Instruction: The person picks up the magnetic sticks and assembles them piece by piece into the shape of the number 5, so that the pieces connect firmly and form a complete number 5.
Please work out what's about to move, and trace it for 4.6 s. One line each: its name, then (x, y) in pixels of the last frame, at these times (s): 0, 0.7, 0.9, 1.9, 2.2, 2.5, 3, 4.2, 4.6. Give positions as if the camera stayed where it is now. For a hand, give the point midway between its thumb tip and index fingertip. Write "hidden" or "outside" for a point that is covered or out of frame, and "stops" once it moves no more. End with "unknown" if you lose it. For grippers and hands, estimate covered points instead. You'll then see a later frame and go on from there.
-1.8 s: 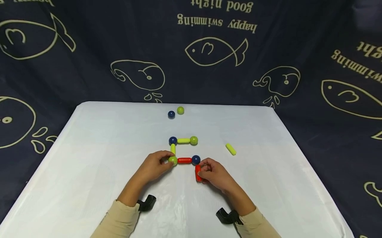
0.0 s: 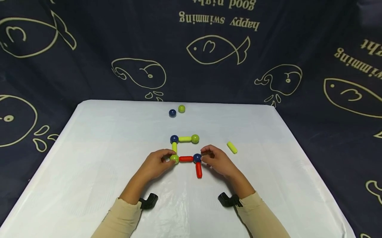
blue magnetic ball: (173, 113) (173, 113) (173, 113) (173, 113) (173, 113) (173, 113) (178, 114) (189, 171) (198, 184)
left hand: (176, 159) (176, 160) (174, 159) (171, 112) (172, 112) (173, 112) (178, 114) (190, 174) (200, 186)

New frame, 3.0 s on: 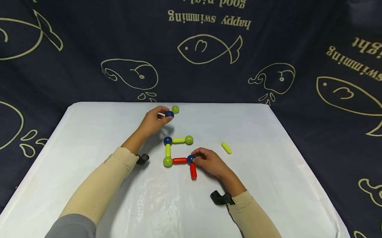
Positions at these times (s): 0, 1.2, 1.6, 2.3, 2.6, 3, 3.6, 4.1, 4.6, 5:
blue magnetic ball: (169, 115) (182, 174) (192, 187) (193, 184) stops
left hand: (170, 115) (183, 177) (193, 189) (194, 187) (194, 186) (178, 170) (168, 161) stops
right hand: (193, 159) (193, 159) (193, 159) (193, 159) (193, 158) (193, 158) (193, 159) (193, 159) (198, 153) (228, 141)

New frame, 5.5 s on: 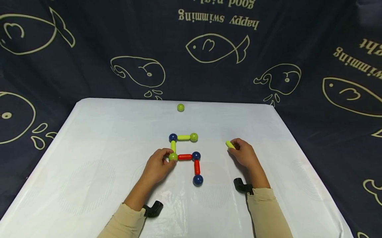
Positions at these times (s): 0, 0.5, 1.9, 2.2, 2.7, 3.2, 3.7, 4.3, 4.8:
lime green magnetic stick: (231, 146) (225, 146) (187, 175) (187, 177) (186, 178) stops
right hand: (232, 146) (226, 146) (187, 177) (188, 179) (188, 178) (190, 173) (200, 181) stops

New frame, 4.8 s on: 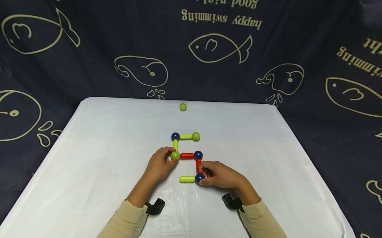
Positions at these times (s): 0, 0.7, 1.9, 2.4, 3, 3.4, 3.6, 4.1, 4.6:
lime green magnetic ball: (183, 107) (183, 107) (183, 107) (183, 107) (183, 107) (184, 107) (184, 107) (185, 108) (178, 121)
left hand: (176, 156) (177, 156) (174, 151) (176, 125) (179, 108) (182, 106) (184, 106) (184, 108) (179, 120)

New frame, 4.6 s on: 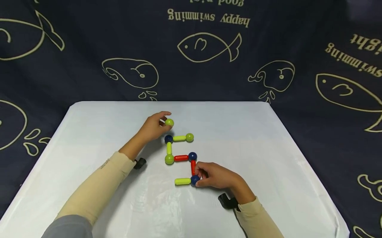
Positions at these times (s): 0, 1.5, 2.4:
lime green magnetic ball: (169, 123) (166, 182) hidden
left hand: (171, 121) (168, 185) unknown

